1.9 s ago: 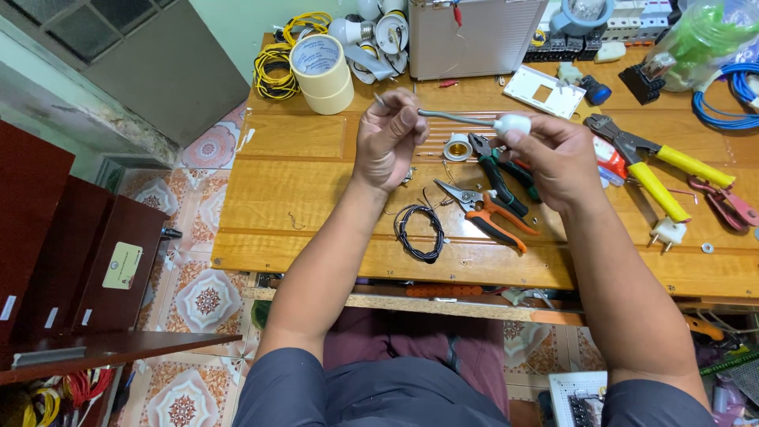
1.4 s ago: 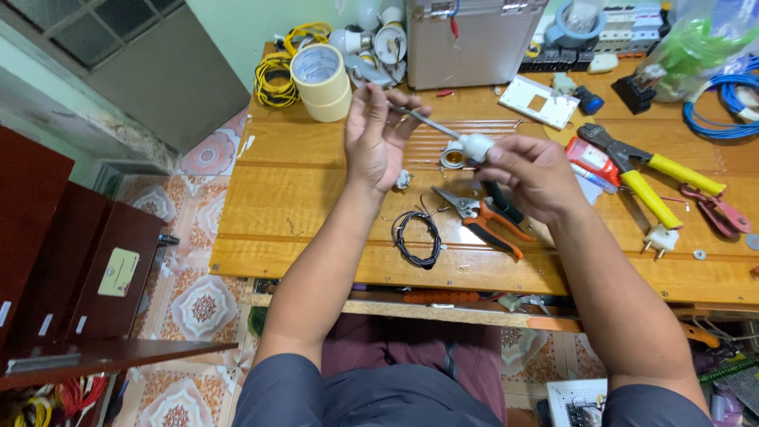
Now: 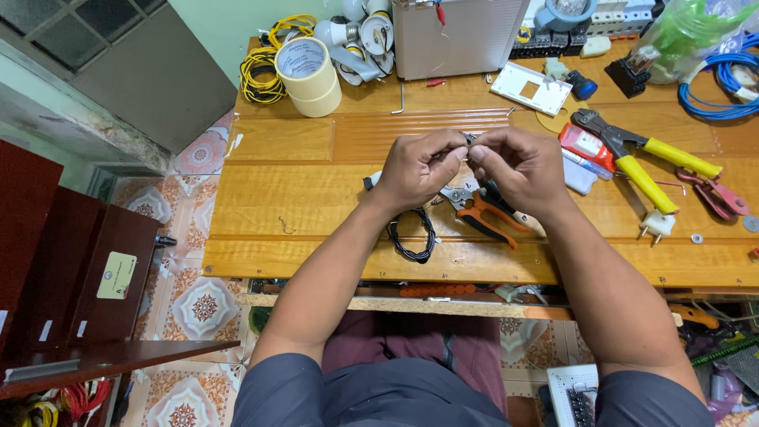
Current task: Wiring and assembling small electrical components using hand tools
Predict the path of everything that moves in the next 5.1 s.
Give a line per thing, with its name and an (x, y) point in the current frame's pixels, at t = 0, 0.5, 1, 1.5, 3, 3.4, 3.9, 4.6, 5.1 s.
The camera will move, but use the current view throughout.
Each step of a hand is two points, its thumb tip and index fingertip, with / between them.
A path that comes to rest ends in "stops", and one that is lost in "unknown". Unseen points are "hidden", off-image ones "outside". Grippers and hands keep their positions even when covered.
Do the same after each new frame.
white plug socket with flexible metal stem: (372, 181) (397, 214) (395, 218) (393, 221) (387, 172) hidden hidden (374, 219) (374, 221)
yellow-handled cutters: (637, 154) (637, 154) (637, 154) (637, 154) (637, 154) (637, 154) (637, 154) (637, 154) (678, 138)
left hand: (462, 149)/(470, 151) (458, 151)/(466, 143) (464, 157)/(466, 151) (461, 156)/(463, 149) (460, 148)/(460, 150) (460, 148)/(468, 139) (451, 135)/(458, 128) (424, 113)/(429, 112) (421, 115)/(430, 115)
right hand: (472, 150)/(470, 149) (484, 145)/(477, 142) (474, 155)/(473, 146) (473, 155)/(470, 146) (472, 152)/(470, 142) (474, 142)/(475, 131) (517, 115)/(517, 104) (598, 183)/(647, 119) (673, 176)/(706, 110)

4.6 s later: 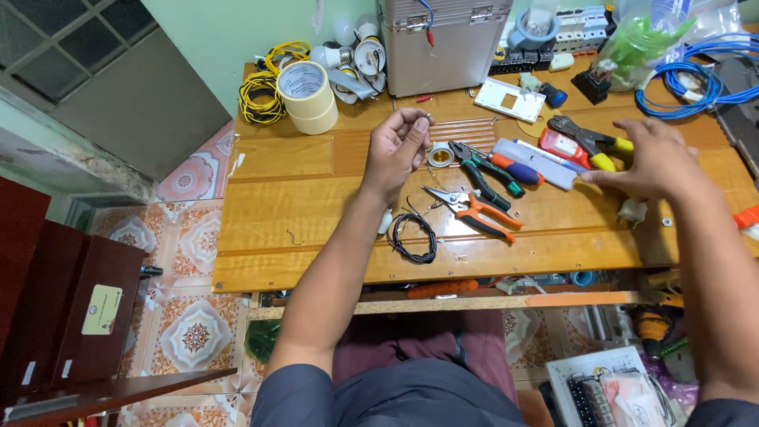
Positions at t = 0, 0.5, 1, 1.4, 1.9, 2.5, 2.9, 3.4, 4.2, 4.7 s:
white plug socket with flexible metal stem: (385, 222) (386, 223) hidden hidden hidden hidden hidden hidden (319, 177) (298, 140)
yellow-handled cutters: (596, 145) (645, 133) (527, 146) (493, 143) (492, 147) (486, 153) (479, 159) (481, 167) (455, 223) (393, 269)
left hand: (426, 121)/(430, 120) (425, 123)/(432, 123) (433, 127)/(436, 125) (437, 132)/(441, 129) (438, 136)/(441, 133) (441, 133)/(446, 127) (441, 129)/(447, 130) (440, 135)/(443, 137) (431, 155)/(424, 157) (390, 184)/(397, 169)
right hand: (581, 177)/(615, 119) (642, 168)/(661, 110) (544, 182)/(536, 125) (500, 175)/(497, 130) (501, 186)/(494, 132) (496, 196)/(490, 138) (475, 190)/(480, 141) (468, 194)/(478, 170) (447, 214)/(444, 241) (381, 246)/(379, 266)

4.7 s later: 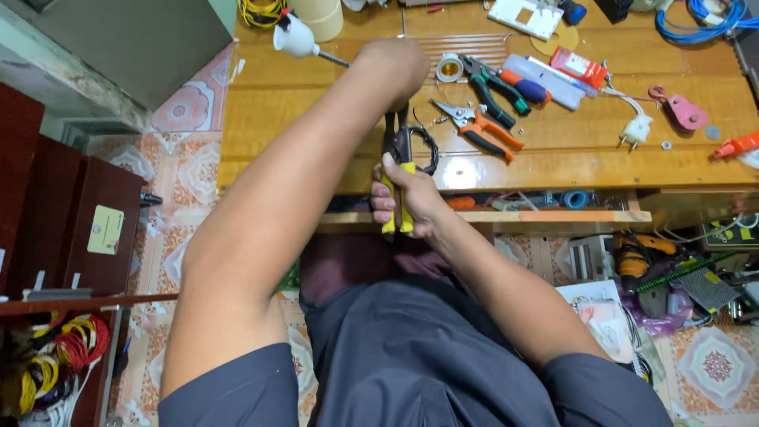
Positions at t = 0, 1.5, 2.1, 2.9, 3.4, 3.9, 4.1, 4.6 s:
white plug socket with flexible metal stem: (304, 44) (323, 52) (294, 56) hidden hidden hidden hidden (330, 128)
yellow-handled cutters: (397, 164) (385, 170) (397, 167) (488, 136) (498, 141) (465, 152) (465, 154) (460, 164)
left hand: (396, 99)/(404, 85) (397, 113)/(407, 101) (392, 97)/(389, 101) (411, 63)/(421, 63) (430, 85)/(434, 78) (432, 107)/(430, 105) stops
right hand: (385, 156)/(382, 177) (365, 165)/(373, 196) (393, 168)/(377, 187) (478, 169)/(448, 155) (477, 184)/(496, 116) (459, 183)/(476, 113) (457, 183)/(468, 122) (448, 200)/(444, 179)

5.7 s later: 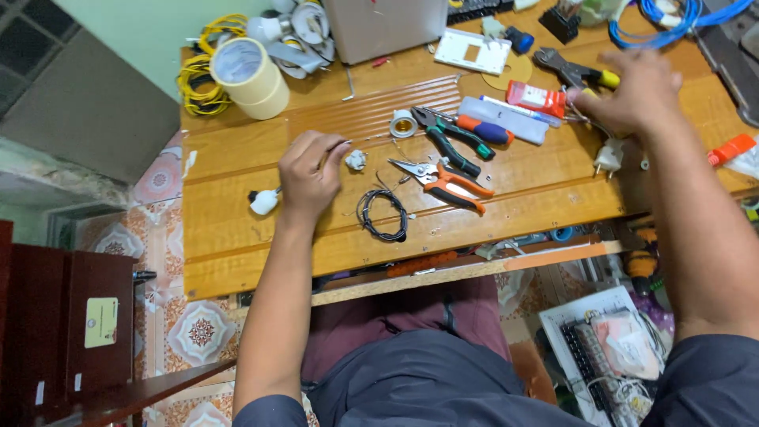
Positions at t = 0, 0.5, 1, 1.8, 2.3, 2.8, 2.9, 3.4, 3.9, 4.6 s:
white plug socket with flexible metal stem: (268, 200) (270, 200) (263, 201) (253, 202) (248, 204) (238, 225) (233, 237) (222, 298) (235, 297) (249, 317)
yellow-handled cutters: (581, 78) (585, 85) (585, 85) (585, 85) (582, 82) (564, 92) (508, 131) (386, 223) (390, 228) (391, 237)
left hand: (347, 142)/(345, 144) (349, 149)/(348, 153) (349, 153)/(349, 157) (344, 151)/(342, 150) (337, 147)/(336, 147) (311, 148)/(312, 143) (311, 158)/(313, 152) (310, 227)/(311, 221) (319, 228)/(321, 224) (336, 245)/(336, 242)
right hand: (569, 92)/(601, 54) (701, 82)/(705, 79) (602, 190)/(604, 177) (559, 115)/(590, 74) (573, 109)/(615, 56) (569, 137)/(532, 114) (504, 200)/(469, 156) (396, 244)/(374, 195) (405, 242)/(373, 201) (401, 252)/(373, 214)

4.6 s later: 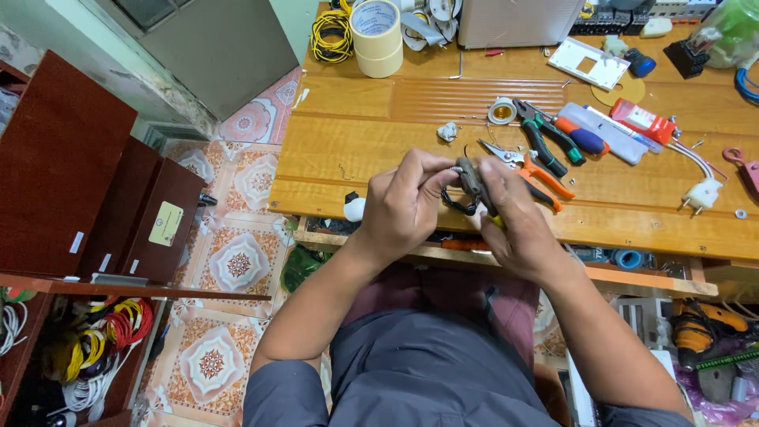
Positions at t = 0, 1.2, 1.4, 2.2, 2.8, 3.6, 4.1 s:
white plug socket with flexible metal stem: (356, 209) (346, 203) (331, 204) (295, 183) (300, 154) (324, 118) (344, 145)
yellow-handled cutters: (482, 193) (480, 197) (469, 204) (437, 192) (426, 199) (437, 197) (465, 189)
left hand: (450, 169)/(449, 168) (444, 168)/(446, 166) (436, 164)/(438, 166) (416, 146)/(413, 147) (413, 137)/(412, 137) (427, 134)/(422, 131) (448, 107)/(460, 105)
right hand: (483, 213)/(477, 163) (473, 217)/(474, 169) (454, 223)/(458, 169) (426, 201)/(417, 192) (405, 202)/(404, 214) (425, 187)/(415, 204) (457, 194)/(431, 191)

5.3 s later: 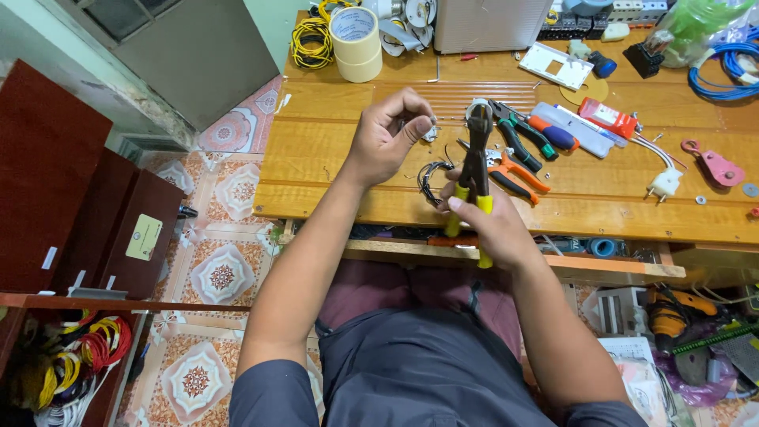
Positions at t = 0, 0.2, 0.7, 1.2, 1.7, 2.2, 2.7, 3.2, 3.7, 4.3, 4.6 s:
white plug socket with flexible metal stem: hidden hidden hidden hidden hidden (342, 149) (301, 151) (291, 135) (304, 116) (316, 123) hidden
yellow-handled cutters: (474, 180) (468, 186) (478, 178) (474, 184) (471, 186) (463, 188) (436, 198) (434, 202) (414, 211) (423, 211) (438, 204)
left hand: (433, 117)/(438, 117) (437, 124)/(440, 125) (442, 131)/(446, 128) (448, 141)/(455, 134) (447, 146)/(452, 140) (448, 141)/(454, 140) (425, 139)/(425, 141) (419, 142)/(413, 148) (407, 152)/(398, 151) (418, 128)/(413, 131) (428, 123)/(427, 124)
right hand: (452, 202)/(448, 179) (446, 206)/(459, 172) (465, 193)/(489, 142) (457, 194)/(482, 144) (454, 197)/(483, 141) (443, 202)/(462, 150) (416, 203)/(416, 205) (422, 200)/(410, 200) (392, 213)/(395, 213) (410, 210)/(400, 209) (425, 210)/(414, 200)

